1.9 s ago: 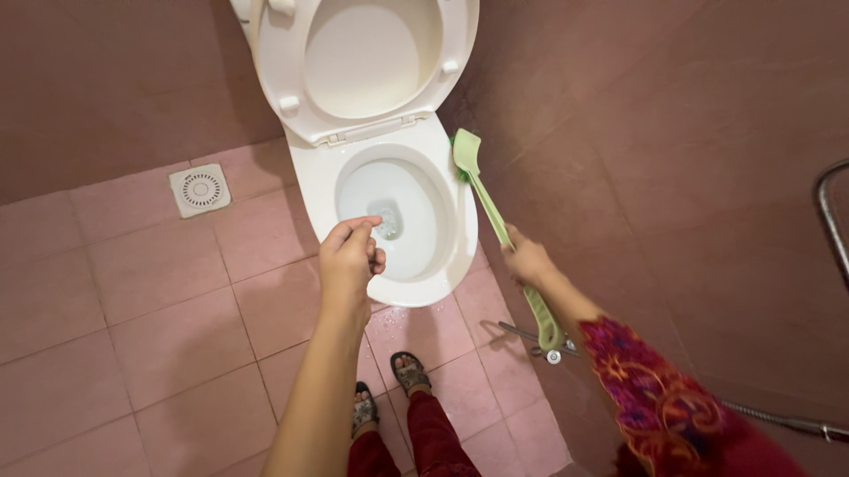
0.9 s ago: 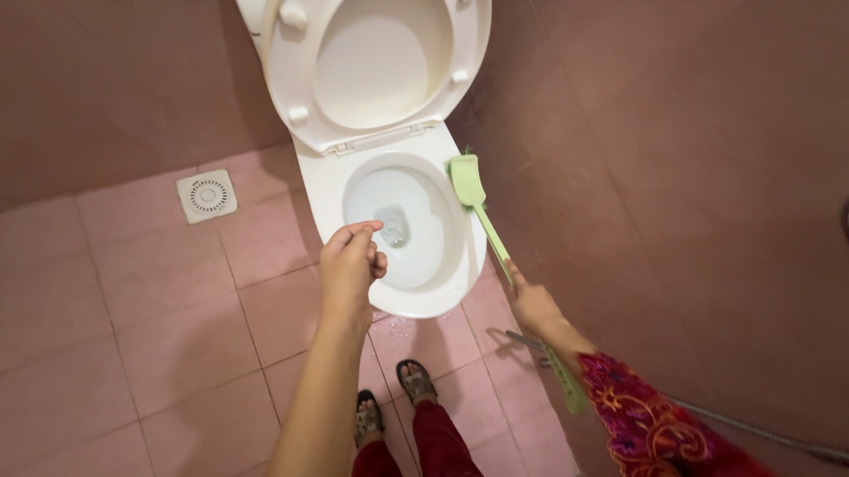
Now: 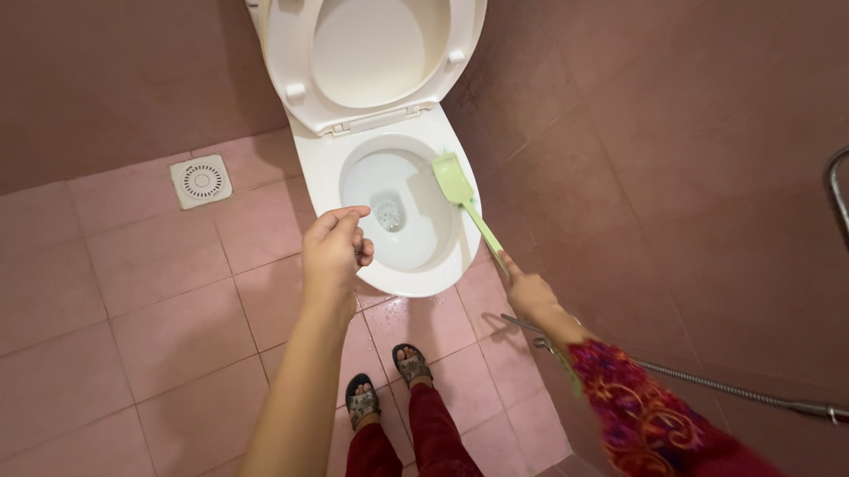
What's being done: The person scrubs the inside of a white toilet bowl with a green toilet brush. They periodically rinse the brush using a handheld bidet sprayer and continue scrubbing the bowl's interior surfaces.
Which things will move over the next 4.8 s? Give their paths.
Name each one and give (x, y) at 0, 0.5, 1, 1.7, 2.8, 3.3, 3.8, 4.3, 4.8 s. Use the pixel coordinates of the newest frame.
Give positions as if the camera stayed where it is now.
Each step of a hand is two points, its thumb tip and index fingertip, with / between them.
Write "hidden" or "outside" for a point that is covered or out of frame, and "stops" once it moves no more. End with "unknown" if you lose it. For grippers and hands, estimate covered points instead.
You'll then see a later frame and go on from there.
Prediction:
green toilet brush: (500, 254) (513, 285) (478, 362) (464, 347) (488, 343) (511, 347) (492, 340) (462, 329) (467, 326)
left hand: (353, 215)/(367, 213) (360, 229)/(374, 225) (360, 247)/(375, 241) (347, 291)/(362, 284) (340, 355)/(352, 344) (384, 370)/(393, 355) (377, 381)/(384, 365) (334, 371)/(347, 356) (305, 355)/(319, 345)
right hand: (509, 281)/(504, 249) (525, 319)/(523, 285) (492, 390)/(480, 354) (489, 373)/(465, 343) (523, 374)/(490, 343) (553, 377)/(515, 345) (517, 383)/(494, 337) (493, 362)/(466, 325) (491, 372)/(472, 323)

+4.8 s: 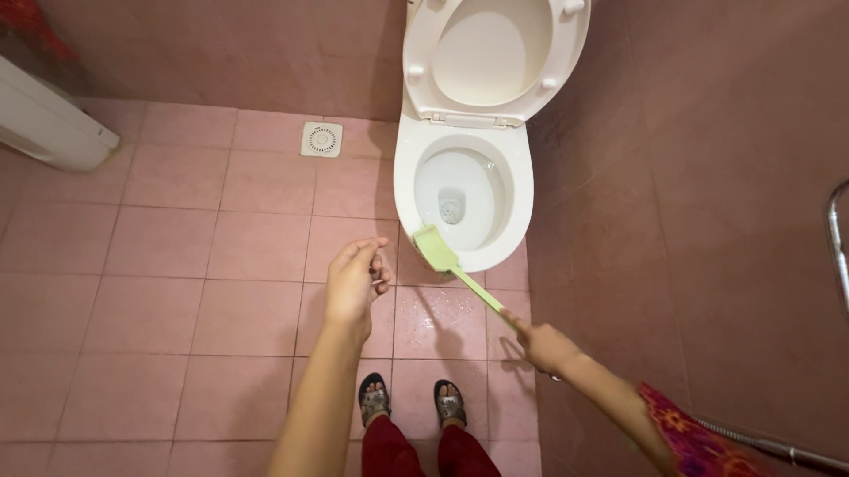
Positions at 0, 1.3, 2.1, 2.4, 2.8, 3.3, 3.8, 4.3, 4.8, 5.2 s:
green toilet brush: (497, 306) (441, 252) (492, 274) (491, 266) (493, 259) (501, 258) (469, 257) (505, 251) (472, 248) (499, 255)
left hand: (373, 244)/(385, 243) (335, 186)/(348, 187) (364, 171)/(379, 173) (378, 161)/(391, 163) (404, 141)/(416, 143) (413, 137)/(424, 141) (408, 143)/(421, 146) (421, 147)/(431, 152) (421, 147)/(433, 152) (418, 139)/(430, 143)
right hand: (507, 354)/(503, 305) (458, 279)/(444, 250) (495, 285)/(492, 264) (492, 274)/(489, 265) (493, 264)/(487, 261) (509, 267)/(505, 268) (481, 271)/(479, 266) (529, 268)/(518, 264) (482, 259)/(477, 252) (524, 271)/(513, 259)

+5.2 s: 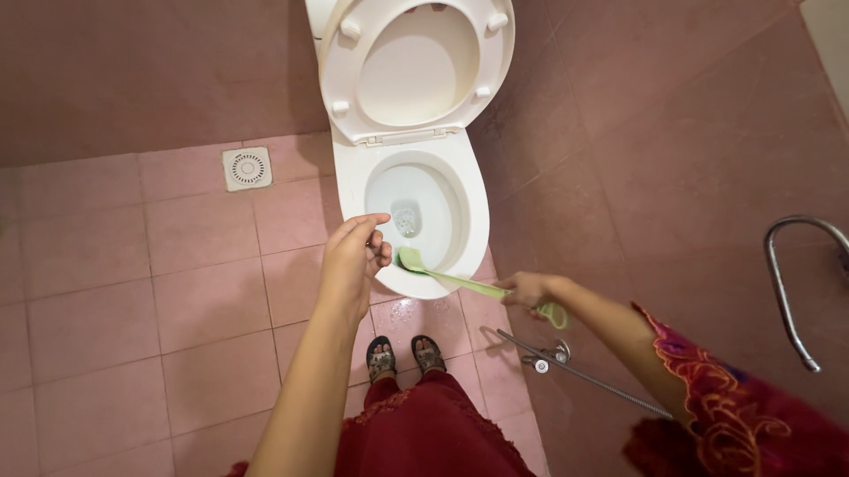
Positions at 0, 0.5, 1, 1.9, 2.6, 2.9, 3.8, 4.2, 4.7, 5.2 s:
green toilet brush: (476, 286) (432, 261) (466, 293) (454, 283) (462, 289) (426, 253) (482, 288) (485, 276) (452, 284) (459, 279)
left hand: (373, 220)/(387, 219) (363, 213)/(376, 212) (348, 208)/(362, 207) (348, 211)/(360, 212) (357, 206)/(370, 206) (353, 208)/(361, 207) (396, 220)/(406, 218) (386, 216)/(398, 216) (376, 221)/(391, 218) (370, 218)/(384, 216)
right hand: (505, 302)/(490, 286) (442, 280)/(441, 261) (491, 316)/(485, 289) (475, 306)/(468, 282) (488, 314)/(479, 287) (435, 275)/(435, 255) (501, 302)/(490, 285) (521, 286)/(497, 277) (461, 295)/(460, 293) (472, 290)/(464, 280)

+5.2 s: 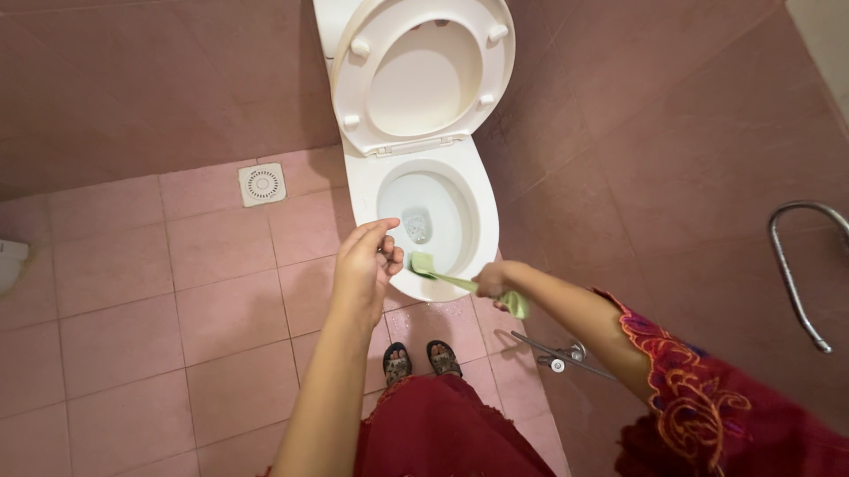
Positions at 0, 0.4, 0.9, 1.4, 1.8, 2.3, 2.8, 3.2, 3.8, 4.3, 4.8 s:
green toilet brush: (467, 285) (493, 266) (502, 268) (506, 260) (510, 234) (505, 238) (490, 248) (493, 218) (490, 229) (488, 249) (479, 242)
left hand: (383, 225)/(396, 223) (396, 222)/(408, 217) (405, 208)/(417, 204) (411, 201)/(422, 197) (408, 202)/(418, 199) (408, 195)/(418, 192) (403, 199)/(414, 195) (395, 194)/(407, 192) (406, 189)/(416, 187) (407, 197)/(420, 195) (400, 199)/(412, 197)
right hand: (481, 295)/(472, 286) (523, 279)/(502, 271) (528, 279)/(532, 282) (528, 266)/(528, 265) (526, 238)/(529, 242) (527, 250)/(525, 248) (513, 263)/(512, 260) (531, 251)/(508, 215) (528, 270)/(518, 249) (520, 282)/(514, 272) (493, 263)/(494, 264)

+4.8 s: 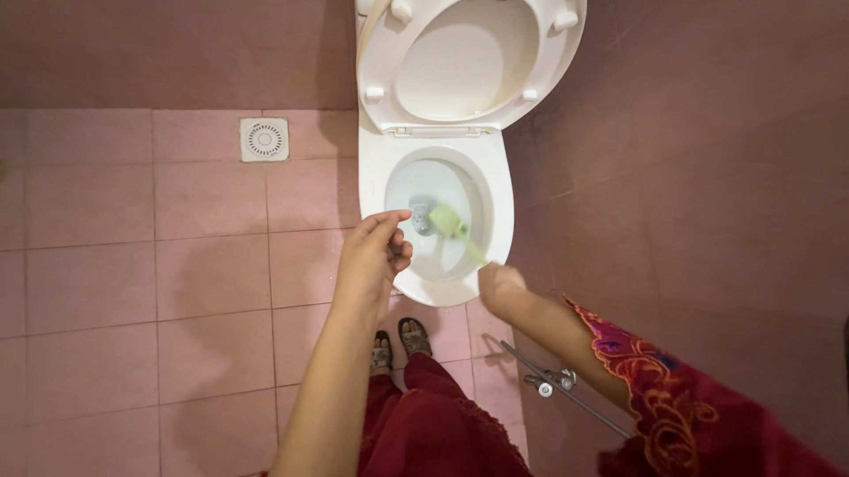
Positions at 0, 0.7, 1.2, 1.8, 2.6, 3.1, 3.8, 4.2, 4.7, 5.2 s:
green toilet brush: (476, 253) (463, 272) (473, 281) (464, 282) (447, 276) (437, 249) (439, 246) (445, 221) (459, 203) (461, 193)
left hand: (393, 218)/(407, 216) (398, 214)/(410, 216) (390, 226)/(405, 228) (383, 224)/(398, 226) (385, 220)/(399, 223) (371, 217)/(386, 219) (351, 216)/(367, 220) (351, 220)/(369, 224) (352, 221)/(369, 224) (356, 213)/(373, 216)
right hand: (487, 279)/(487, 280) (477, 285)/(484, 290) (497, 293)/(495, 293) (489, 299)/(484, 296) (466, 300)/(467, 294) (447, 268)/(446, 271) (452, 261)/(451, 272) (463, 226)/(449, 234) (487, 212)/(468, 212) (487, 194)/(462, 195)

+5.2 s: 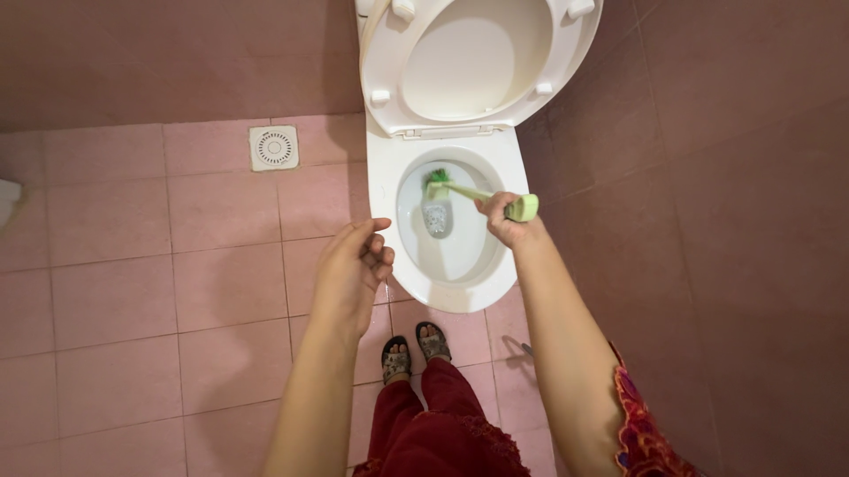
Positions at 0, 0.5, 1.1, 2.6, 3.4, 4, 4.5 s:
green toilet brush: (476, 195) (470, 189) (470, 192) (400, 155) (487, 141) (412, 186) (428, 228)
left hand: (367, 225)/(385, 227) (374, 219)/(392, 219) (394, 206)/(410, 206) (362, 199)/(382, 200) (392, 200)/(409, 203) (375, 206)/(392, 207) (383, 212)/(399, 211)
right hand: (504, 195)/(478, 197) (499, 185)/(471, 190) (499, 185)/(470, 193) (404, 135)/(393, 133) (519, 108)/(497, 105) (410, 171)/(401, 170) (435, 233)/(426, 241)

